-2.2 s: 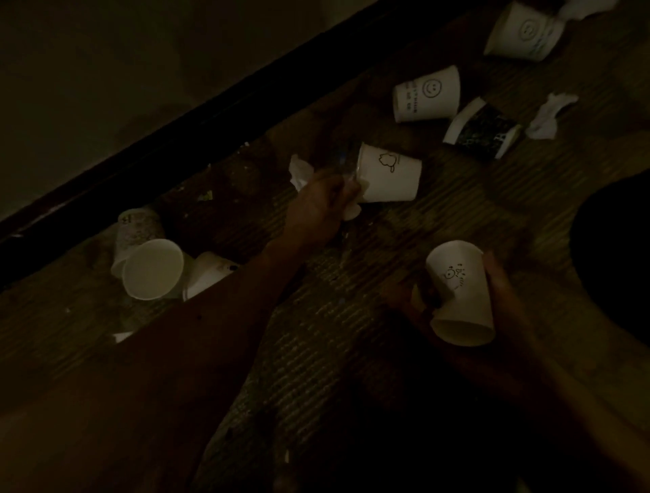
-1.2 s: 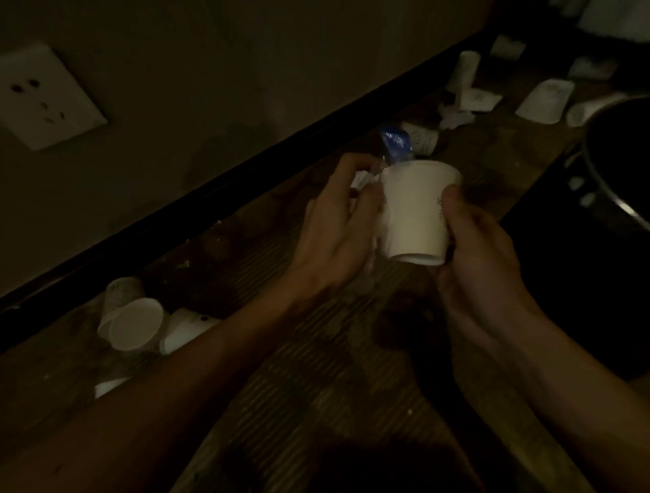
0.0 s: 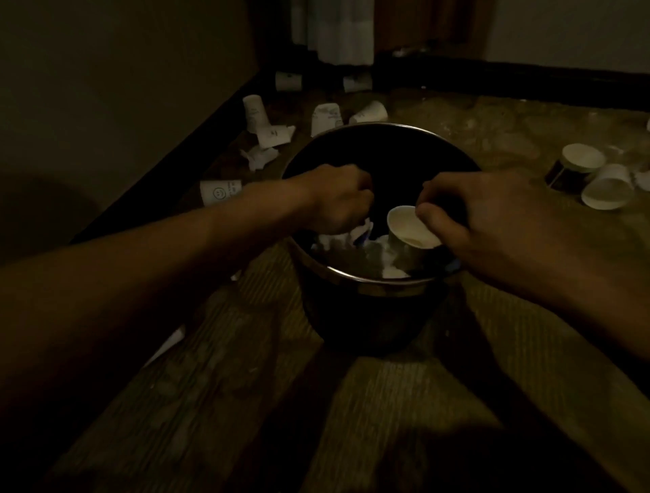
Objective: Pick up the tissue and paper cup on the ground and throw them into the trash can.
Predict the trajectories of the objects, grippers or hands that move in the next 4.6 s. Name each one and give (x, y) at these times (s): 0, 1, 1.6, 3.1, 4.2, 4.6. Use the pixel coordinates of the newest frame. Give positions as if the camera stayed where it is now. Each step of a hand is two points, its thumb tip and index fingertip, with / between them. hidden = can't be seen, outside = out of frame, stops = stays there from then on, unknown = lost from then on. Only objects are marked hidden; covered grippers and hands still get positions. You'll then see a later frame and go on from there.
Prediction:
tissue bunched with blue and clear plastic wrapper: (350, 237) hidden hidden hidden hidden (316, 224)
white paper cup with line drawing: hidden outside outside outside (22, 270) (426, 124)
white paper cup: outside outside outside outside (8, 204) (366, 75)
paper cup with dense print: outside outside outside outside outside (317, 135)
left hand: (371, 192)/(375, 201) outside outside outside outside (275, 104)/(274, 134)
right hand: (416, 200)/(410, 204) outside outside outside outside (466, 107)/(409, 123)

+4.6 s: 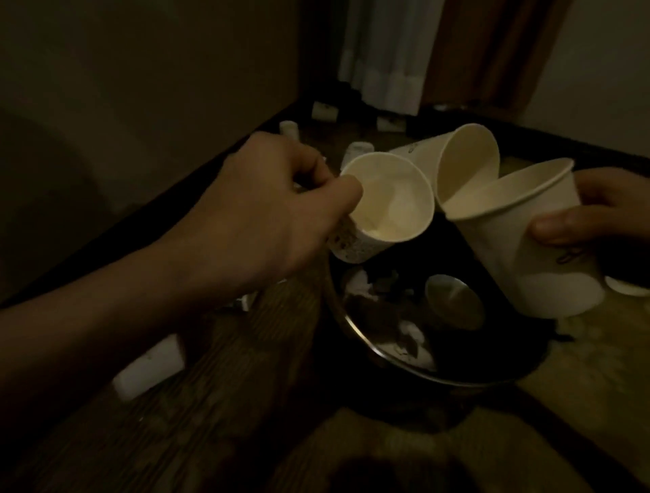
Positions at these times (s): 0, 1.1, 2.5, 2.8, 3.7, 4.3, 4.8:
white paper cup with black-nosed cartoon: outside outside (127, 459) (183, 412) (230, 362) (227, 343) (270, 332)
white paper cup with small doodle: (149, 368) (149, 368) (149, 368) (149, 368) (171, 366) (207, 377) (248, 357)
left hand: (355, 182)/(342, 205) (46, 467)/(58, 438) unknown
right hand: (627, 278)/(501, 231) outside/(92, 462) (96, 487)/(79, 466) (144, 432)/(168, 403) (194, 367)/(225, 361) (218, 330)/(197, 345) (257, 323)/(248, 328)

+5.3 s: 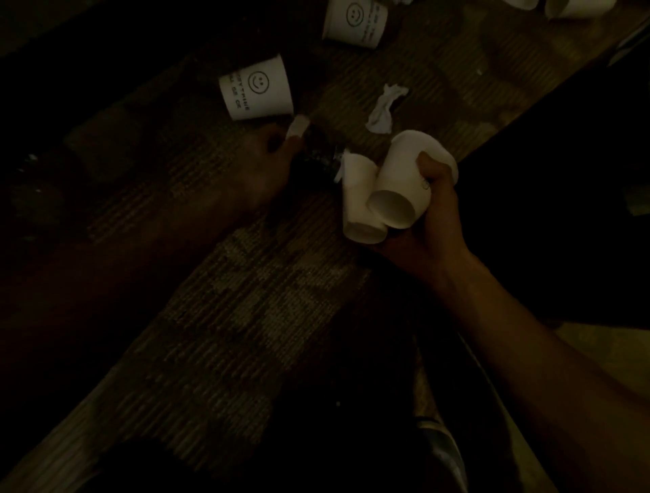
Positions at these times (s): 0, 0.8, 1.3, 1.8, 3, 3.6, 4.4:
white paper cup with black-nosed cartoon: (410, 179) (379, 163) (592, 139) outside hidden hidden hidden
white paper cup with small doodle: (363, 199) (329, 190) (513, 190) outside hidden hidden hidden
flattened black paper cup: (317, 150) (272, 184) (443, 9) outside hidden hidden hidden
smiley-face paper cup: (257, 89) (257, 89) (257, 89) (257, 89) (257, 89) (280, 94) hidden
small crumpled tissue: (385, 109) (385, 109) (385, 109) (385, 109) (385, 109) (387, 92) hidden
left hand: (299, 133)/(302, 137) (284, 112)/(282, 105) unknown
right hand: (413, 157)/(363, 170) (385, 139)/(340, 147) unknown

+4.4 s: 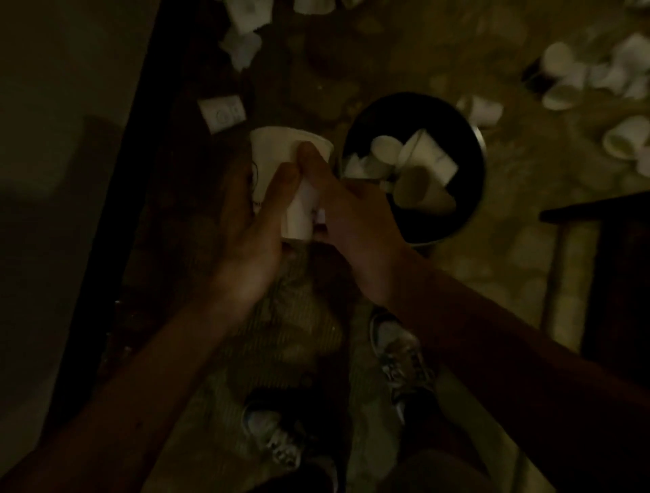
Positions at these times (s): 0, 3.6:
smiley-face paper cup: (289, 181) (391, 165)
left hand: (291, 165)/(281, 150) (400, 157)/(372, 164)
right hand: (291, 156)/(287, 176) (410, 153)/(426, 138)

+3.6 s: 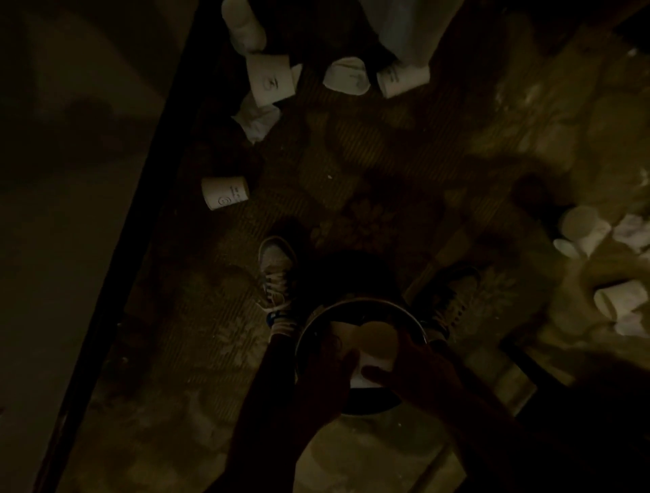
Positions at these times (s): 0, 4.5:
right hand: (358, 367)/(393, 321) (340, 3)/(308, 11)

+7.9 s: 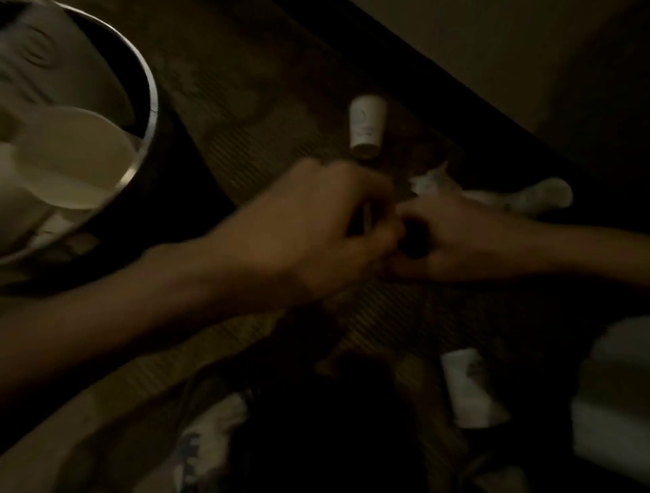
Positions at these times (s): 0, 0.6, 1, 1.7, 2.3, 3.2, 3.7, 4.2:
smiley-face paper cup: (367, 126) (367, 126) (367, 126) (367, 126) (367, 126) (351, 119) (349, 108) outside
white paper cup with small logo: hidden (475, 210) (475, 210) (473, 212) (434, 217) (324, 153) (294, 117) hidden
smiley-face paper cup: (472, 388) (452, 375) (406, 255) (394, 229) (404, 216) (305, 159) (316, 165) hidden
left hand: (410, 222)/(391, 232) (425, 356)/(420, 336) (433, 245)/(399, 222) (421, 214)/(405, 232) (424, 206)/(420, 213) (316, 137)/(312, 154) (330, 148)/(321, 143) unknown
right hand: (373, 272)/(387, 266) (428, 363)/(441, 346) (399, 227)/(410, 239) (473, 220)/(491, 217) (423, 234)/(419, 237) (343, 129)/(394, 100) (353, 127)/(370, 109) outside

